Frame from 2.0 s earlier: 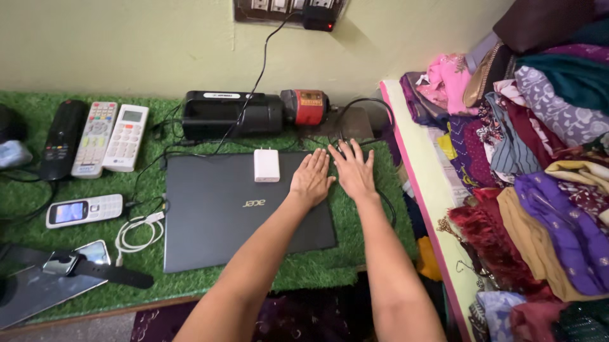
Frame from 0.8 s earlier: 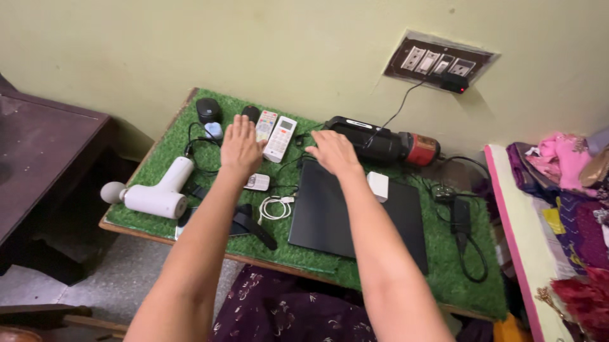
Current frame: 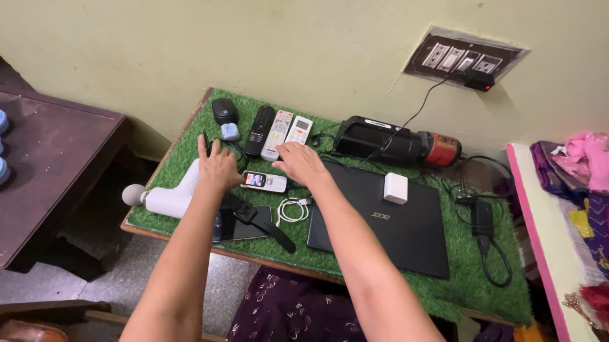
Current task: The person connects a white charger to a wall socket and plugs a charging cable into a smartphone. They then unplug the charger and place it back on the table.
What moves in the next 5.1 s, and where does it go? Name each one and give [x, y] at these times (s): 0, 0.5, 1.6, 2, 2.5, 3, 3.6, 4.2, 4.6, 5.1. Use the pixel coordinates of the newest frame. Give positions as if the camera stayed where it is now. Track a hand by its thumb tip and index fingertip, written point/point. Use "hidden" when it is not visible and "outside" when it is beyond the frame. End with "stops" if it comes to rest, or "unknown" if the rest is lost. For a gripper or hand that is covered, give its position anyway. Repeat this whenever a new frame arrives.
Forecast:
white charger adapter: [396, 188] [396, 188] [396, 188] [396, 188] [396, 188] [404, 188] [397, 190] [390, 207] [375, 169] [394, 169]
black USB cable: [236, 154] [246, 151] [386, 212] [380, 209] [394, 202] [402, 208] [403, 227] [405, 232] [397, 230] [395, 228]
left hand: [240, 177]/[228, 160] [249, 138]/[244, 138] [397, 174]/[399, 184] [372, 180]/[359, 170] [388, 179]/[392, 179] [393, 207]/[402, 185] [402, 191]/[388, 179] [404, 199]/[399, 190] [375, 153]/[368, 153] [402, 157]/[394, 159]
right hand: [274, 165]/[278, 148] [287, 161]/[291, 143] [417, 191]/[413, 191] [415, 195]/[417, 193] [428, 195]/[435, 190] [417, 185]/[434, 187] [426, 187]/[430, 183] [430, 188]/[432, 181] [424, 191]/[431, 176] [406, 191]/[411, 178]

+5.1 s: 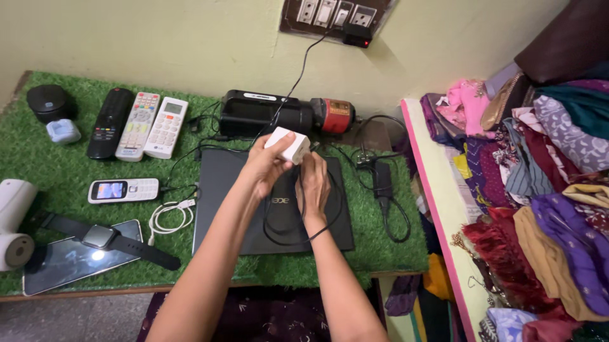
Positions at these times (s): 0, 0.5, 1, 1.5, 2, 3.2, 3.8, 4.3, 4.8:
white charger adapter: [288, 145] [275, 156] [259, 161] [247, 158] [249, 162] [257, 166] [264, 163] [265, 157] [261, 155]
black USB cable: [299, 211] [294, 211] [285, 217] [280, 207] [282, 211] [282, 212] [287, 217] [297, 219] [296, 217]
left hand: [288, 134]/[283, 136] [269, 146]/[276, 147] [250, 153]/[260, 151] [234, 152]/[250, 150] [235, 153]/[249, 151] [248, 157]/[262, 153] [251, 151]/[260, 146] [254, 148]/[259, 144] [245, 151]/[245, 138]
right hand: [304, 169]/[306, 155] [291, 176]/[286, 161] [279, 181]/[275, 160] [279, 180]/[269, 174] [329, 214]/[328, 223] [266, 152]/[259, 163] [299, 155]/[292, 157] [279, 166]/[282, 173] [278, 165]/[279, 165]

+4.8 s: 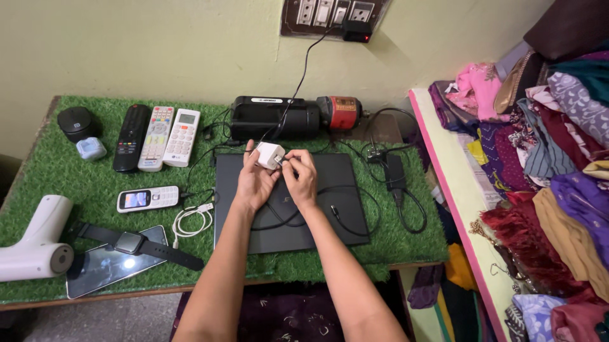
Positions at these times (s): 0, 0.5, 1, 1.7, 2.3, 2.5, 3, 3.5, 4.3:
left hand: [254, 152]/[253, 140] [260, 153]/[249, 141] [257, 154]/[250, 143] [256, 155]/[251, 143] [264, 158]/[253, 145] [264, 157]/[254, 145] [265, 158]/[254, 144] [268, 157]/[255, 148] [246, 150]/[268, 145]
right hand: [285, 163]/[286, 163] [283, 163]/[286, 165] [289, 157]/[293, 160] [279, 168]/[288, 175] [279, 169]/[291, 177] [279, 170]/[290, 177] [278, 168]/[287, 174] [285, 162]/[286, 170] [317, 149]/[311, 159]

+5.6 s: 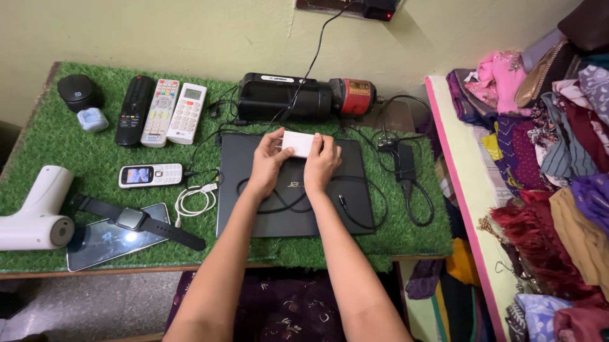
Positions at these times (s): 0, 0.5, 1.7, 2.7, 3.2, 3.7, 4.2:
black USB cable: [309, 196] [308, 194] [326, 186] stops
left hand: [291, 150]/[284, 130] [289, 153]/[284, 140] [310, 121]/[303, 101] [330, 56]/[318, 31] [340, 41]/[329, 17] [343, 35]/[333, 13] [345, 35]/[333, 13]
right hand: [317, 136]/[318, 139] [310, 137]/[313, 141] [321, 124]/[329, 108] [337, 60]/[355, 32] [342, 44]/[362, 18] [341, 39]/[358, 11] [341, 39]/[358, 5]

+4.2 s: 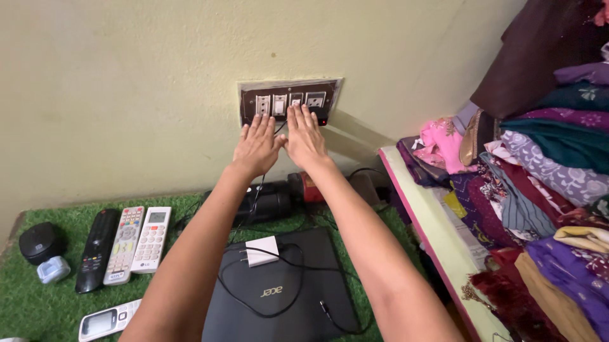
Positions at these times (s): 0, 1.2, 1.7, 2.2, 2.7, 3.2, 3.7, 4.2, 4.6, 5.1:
black charger with thin cord: [320, 117] [311, 120] [315, 123] [306, 130] [282, 136] [251, 187] [216, 239] [212, 259] [208, 269] [210, 268]
white keypad phone: [111, 320] [111, 320] [111, 320] [111, 320] [111, 320] [111, 320] [111, 320] [111, 320] [111, 320] [99, 315]
left hand: [283, 137]/[271, 117] [296, 144]/[293, 124] [290, 153]/[282, 137] [265, 174]/[266, 166] [207, 216]/[217, 212] [172, 258]/[182, 249] [191, 278]/[194, 272] [204, 290]/[201, 285] [175, 298]/[173, 290] [130, 332]/[126, 309]
right hand: [283, 137]/[292, 106] [320, 113]/[317, 119] [323, 116]/[322, 123] [316, 117]/[315, 124] [297, 119]/[296, 125] [269, 171]/[260, 178] [224, 225]/[222, 231] [216, 250]/[224, 241] [213, 261]/[226, 249] [132, 317]/[128, 309]

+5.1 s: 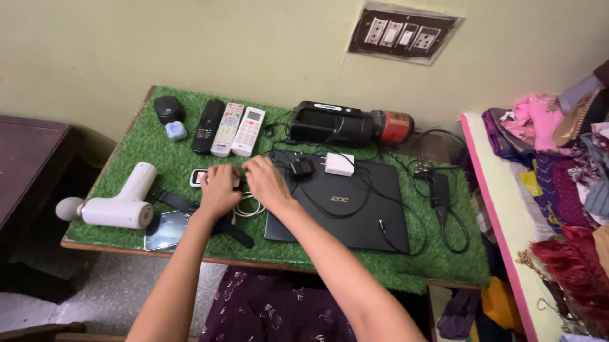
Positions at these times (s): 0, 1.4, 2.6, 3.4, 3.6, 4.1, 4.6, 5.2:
black charger with thin cord: [302, 168] [302, 168] [302, 168] [306, 169] [311, 167] [310, 165] [305, 136] [316, 142]
white keypad phone: [211, 178] [209, 170] [170, 159] stops
left hand: [235, 193]/[236, 174] [234, 179]/[227, 164] [216, 173]/[209, 162] [295, 173]/[287, 160] [321, 179]/[299, 156] [314, 182]/[301, 158] [301, 131]/[306, 130] [314, 138]/[312, 149]
right hand: [247, 174]/[246, 167] [235, 181]/[246, 175] [261, 166]/[263, 162] [283, 208]/[289, 201] [296, 213]/[294, 204] [325, 190]/[318, 192] [308, 178]/[310, 170] [338, 134]/[337, 136]

